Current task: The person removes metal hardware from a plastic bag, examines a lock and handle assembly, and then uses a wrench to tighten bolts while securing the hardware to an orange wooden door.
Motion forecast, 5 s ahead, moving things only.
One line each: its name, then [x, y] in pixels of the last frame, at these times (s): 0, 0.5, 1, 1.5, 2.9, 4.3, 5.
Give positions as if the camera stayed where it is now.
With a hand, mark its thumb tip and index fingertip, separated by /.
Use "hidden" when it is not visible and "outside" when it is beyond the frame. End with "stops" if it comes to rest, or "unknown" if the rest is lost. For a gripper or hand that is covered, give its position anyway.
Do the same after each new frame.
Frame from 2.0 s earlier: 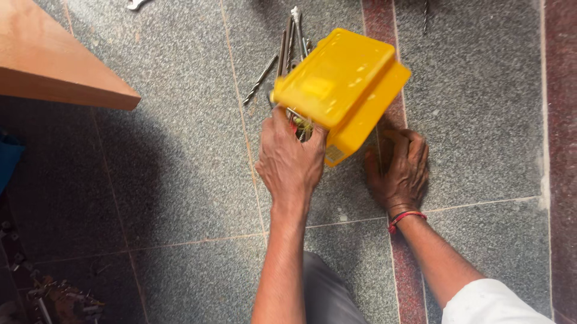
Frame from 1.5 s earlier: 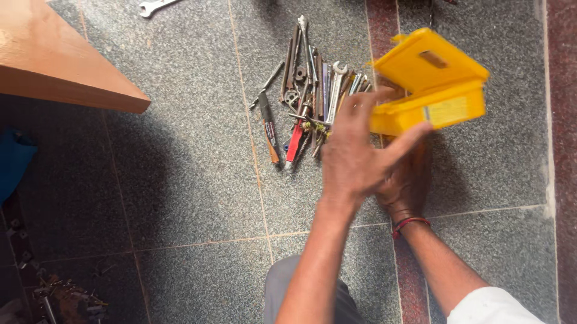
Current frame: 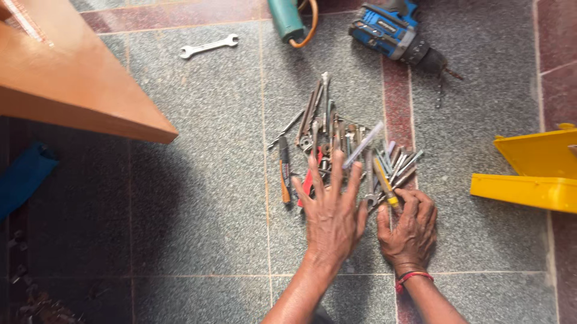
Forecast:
small silver open-ended wrench: hidden hidden hidden hidden hidden [406, 166] [384, 175]
left hand: [363, 206]/[356, 166] [338, 190]/[322, 151] [338, 189]/[321, 152] [310, 193]/[289, 159] [304, 180]/[287, 151] [293, 178]/[283, 152] [285, 195]/[251, 173]
right hand: [380, 207]/[400, 190] [377, 208]/[396, 190] [378, 205]/[396, 188] [378, 201]/[397, 185] [379, 202]/[386, 173] [380, 195]/[390, 181] [394, 186]/[395, 172]

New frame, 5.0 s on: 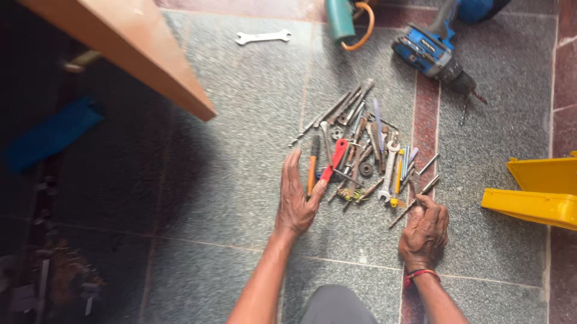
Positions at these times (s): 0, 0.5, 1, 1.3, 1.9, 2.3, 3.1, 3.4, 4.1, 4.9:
small silver open-ended wrench: [416, 193] [399, 192] [361, 278] [408, 227] hidden hidden hidden hidden hidden hidden
orange wooden door: [135, 45] [135, 45] outside outside hidden hidden hidden hidden hidden hidden
left hand: [321, 183]/[297, 153] [157, 230]/[100, 193] unknown
right hand: [417, 209]/[421, 197] [424, 201]/[441, 198] [381, 231]/[362, 224] [424, 187]/[398, 188] unknown

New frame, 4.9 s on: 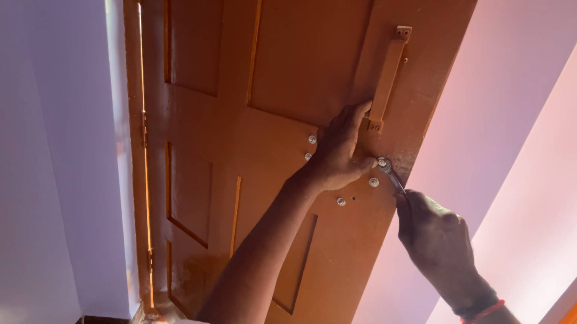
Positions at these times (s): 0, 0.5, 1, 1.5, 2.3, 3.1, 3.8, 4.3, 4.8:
small silver open-ended wrench: [397, 183] [379, 173] [370, 162] [441, 130] [405, 153] [404, 163] [296, 172] [402, 167] [405, 167]
left hand: [375, 162]/[369, 98] [348, 150]/[371, 97] [337, 135]/[352, 100] [383, 163]/[375, 151] [380, 160]/[384, 147] [376, 163]/[386, 136] [373, 152]/[379, 135] [379, 170]/[383, 81] [375, 162]/[386, 73]
right hand: [401, 198]/[410, 194] [372, 210]/[365, 185] [342, 166]/[337, 156] [423, 118]/[402, 134] [414, 146]/[422, 149] [421, 167]/[415, 161] [299, 217]/[295, 197] [420, 169]/[416, 170] [425, 160]/[418, 167]

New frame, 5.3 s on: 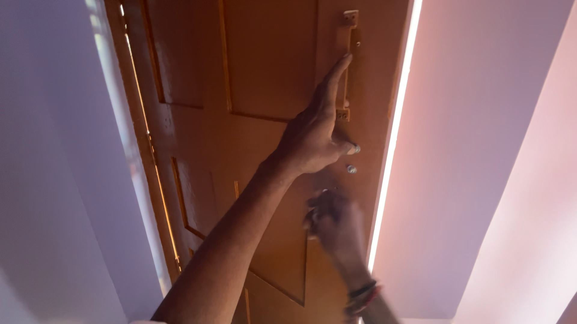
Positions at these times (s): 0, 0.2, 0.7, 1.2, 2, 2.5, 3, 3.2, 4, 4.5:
small silver open-ended wrench: [366, 174] [363, 184] [379, 141] [365, 136] [375, 164] [367, 144] [377, 149] [381, 151] [366, 162] [383, 154]
orange wooden door: [252, 140] [251, 137] [251, 137] [250, 147] [251, 155] [253, 154] [257, 153] [252, 151] [256, 150] [259, 153]
left hand: [355, 149]/[343, 56] [357, 150]/[343, 54] [351, 146]/[351, 121] [342, 151]/[349, 114] [343, 154]/[352, 124] [346, 153]/[354, 125] [349, 158]/[358, 133] [353, 153]/[358, 131] [353, 157]/[354, 122] [354, 152]/[353, 129]
right hand: [331, 214]/[321, 203] [375, 201]/[370, 187] [393, 141]/[390, 140] [376, 129]/[374, 124] [382, 168]/[380, 173] [383, 137]/[385, 138] [361, 207]/[357, 190] [399, 156]/[391, 156] [371, 177]/[375, 167] [398, 158]/[392, 155]

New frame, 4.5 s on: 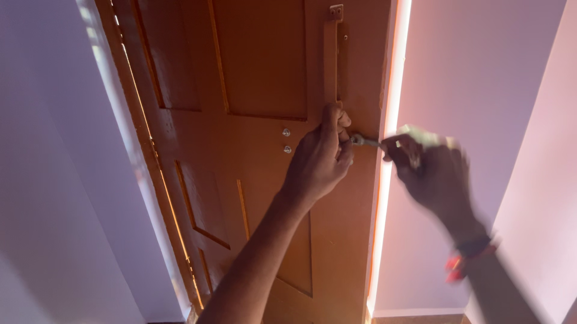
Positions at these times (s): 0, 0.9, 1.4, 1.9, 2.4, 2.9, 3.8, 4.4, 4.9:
small silver open-ended wrench: [374, 143] [366, 140] [382, 140] [347, 130] [352, 150] [365, 132] [357, 151] [363, 130] [361, 137]
orange wooden door: [251, 148] [250, 149] [244, 144] [235, 141] [238, 144] [237, 142] [237, 146] [238, 146] [241, 157]
left hand: [346, 142]/[343, 120] [345, 142]/[343, 117] [331, 111]/[314, 97] [327, 64]/[304, 46] [330, 69]/[310, 55] [334, 68]/[315, 55] [338, 66]/[320, 56] [337, 66]/[319, 54] [344, 65]/[342, 80]
right hand: [389, 146]/[384, 144] [377, 140]/[374, 130] [391, 138]/[388, 140] [350, 116]/[353, 116] [364, 158]/[368, 177] [378, 126]/[392, 136] [369, 157]/[374, 171] [371, 127]/[395, 134] [367, 130]/[389, 145]

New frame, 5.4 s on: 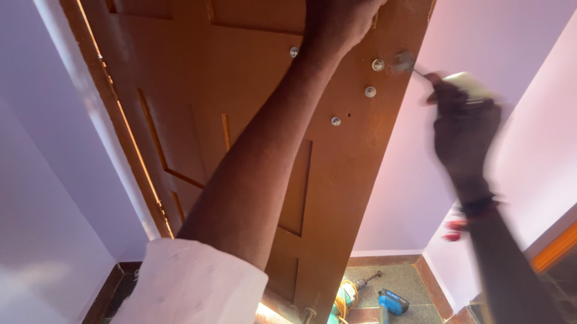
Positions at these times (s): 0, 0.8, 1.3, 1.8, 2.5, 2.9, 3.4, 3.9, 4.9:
small silver open-ended wrench: [418, 72] [373, 104] [350, 86] [304, 95] [383, 78] [382, 96] [357, 113] [352, 115] [320, 119]
orange wooden door: [239, 90] [240, 84] [231, 80] [224, 76] [232, 80] [234, 85] [235, 74] [239, 80] [240, 88]
left hand: outside/[368, 12] outside outside outside outside outside outside outside outside
right hand: [441, 74]/[431, 94] [382, 124]/[366, 122] [318, 64]/[310, 65] [297, 125]/[292, 134] [396, 66]/[396, 71] [394, 102]/[400, 109] [356, 132]/[337, 155] [368, 116]/[365, 115] [308, 96]/[297, 90]

